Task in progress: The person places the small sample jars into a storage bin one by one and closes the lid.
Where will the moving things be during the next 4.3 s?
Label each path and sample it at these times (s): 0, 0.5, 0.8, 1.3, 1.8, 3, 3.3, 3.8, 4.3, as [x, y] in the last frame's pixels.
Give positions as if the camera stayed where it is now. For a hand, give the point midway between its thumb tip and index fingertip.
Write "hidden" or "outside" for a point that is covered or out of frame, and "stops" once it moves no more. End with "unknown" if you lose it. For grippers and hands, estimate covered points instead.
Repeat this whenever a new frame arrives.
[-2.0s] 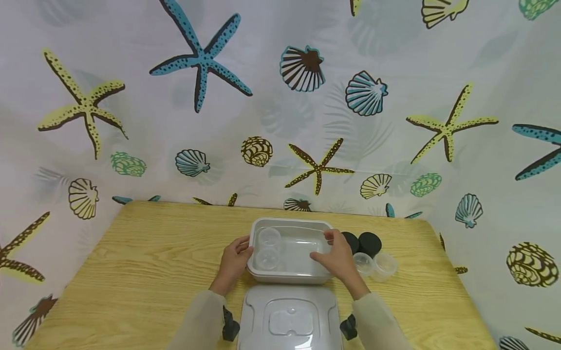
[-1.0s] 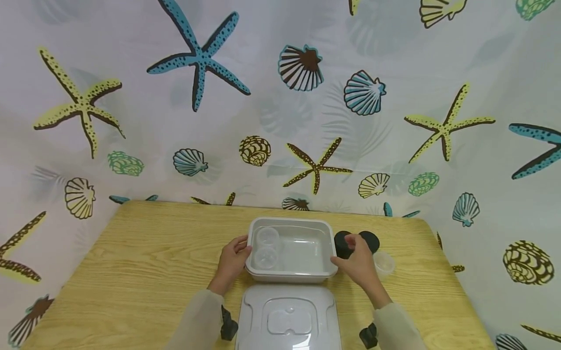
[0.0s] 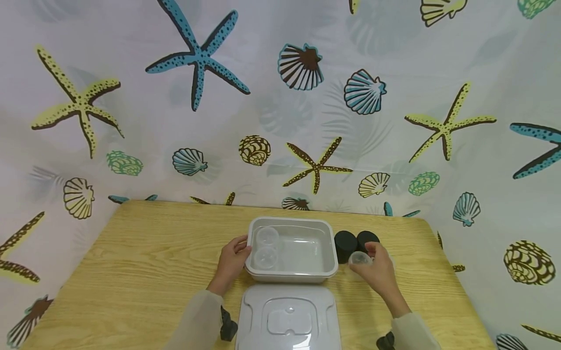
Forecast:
right hand: [335, 246] [348, 250] [357, 251] stops

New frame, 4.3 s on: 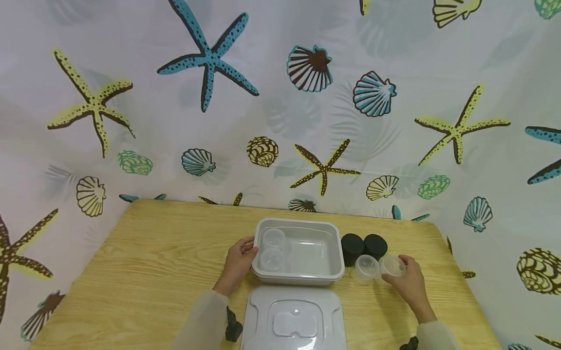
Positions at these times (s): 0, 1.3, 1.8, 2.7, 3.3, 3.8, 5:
small clear plastic jar: [392, 268] [396, 269] [395, 264] [386, 257] [380, 251] [374, 246] [355, 244]
right hand: [366, 257] [369, 256] [369, 251] [360, 246] [355, 239] [350, 234] [332, 232]

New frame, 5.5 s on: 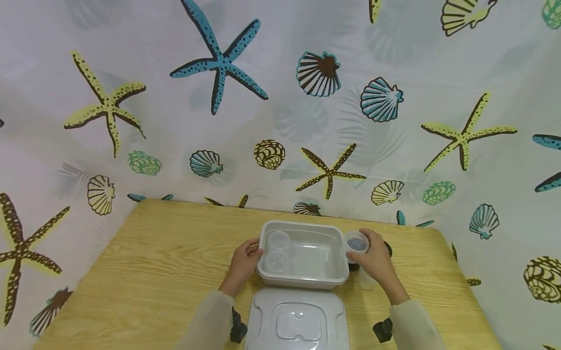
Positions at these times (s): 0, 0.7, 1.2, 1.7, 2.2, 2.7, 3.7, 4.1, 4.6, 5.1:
small clear plastic jar: [355, 246] [341, 242] [329, 242] [318, 246] [309, 246] [304, 247] stops
right hand: [333, 234] [320, 232] [309, 233] [299, 238] [291, 237] [286, 237] [284, 237] [287, 237] [292, 235] [301, 235]

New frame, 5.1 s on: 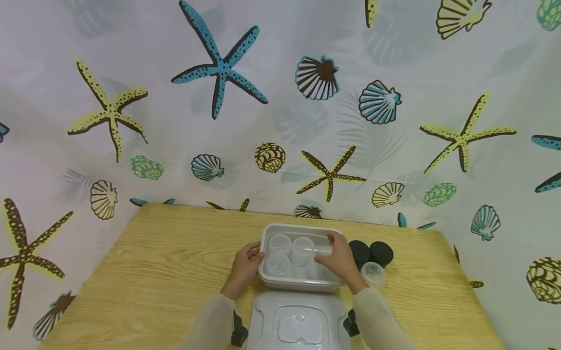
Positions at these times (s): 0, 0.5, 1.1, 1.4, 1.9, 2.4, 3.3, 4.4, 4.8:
right hand: [302, 238] [315, 238] [331, 241] [340, 241] [350, 244] [359, 245] stops

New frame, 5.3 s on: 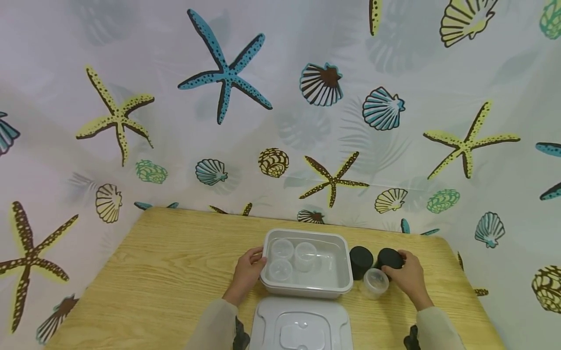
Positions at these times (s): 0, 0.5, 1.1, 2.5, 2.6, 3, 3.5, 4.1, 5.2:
small black jar: [389, 261] [392, 258] [393, 255] [383, 255] [382, 254] [373, 252] [358, 251] [343, 254] [328, 262]
right hand: [366, 250] [370, 246] [371, 242] [362, 242] [361, 241] [352, 239] [339, 238] [325, 242] [310, 250]

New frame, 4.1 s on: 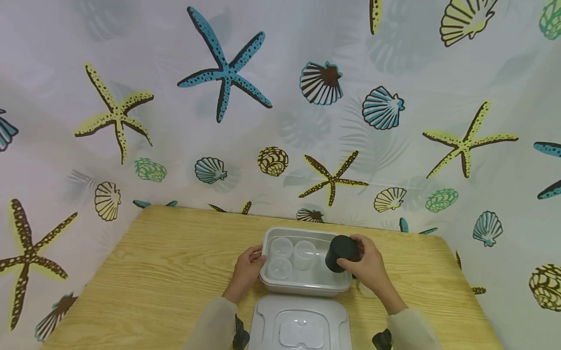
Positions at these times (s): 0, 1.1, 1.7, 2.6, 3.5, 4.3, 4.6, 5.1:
small black jar: [342, 253] [327, 261] [320, 264] [312, 266] [305, 267] stops
right hand: [324, 241] [309, 248] [303, 252] [295, 256] [289, 257] stops

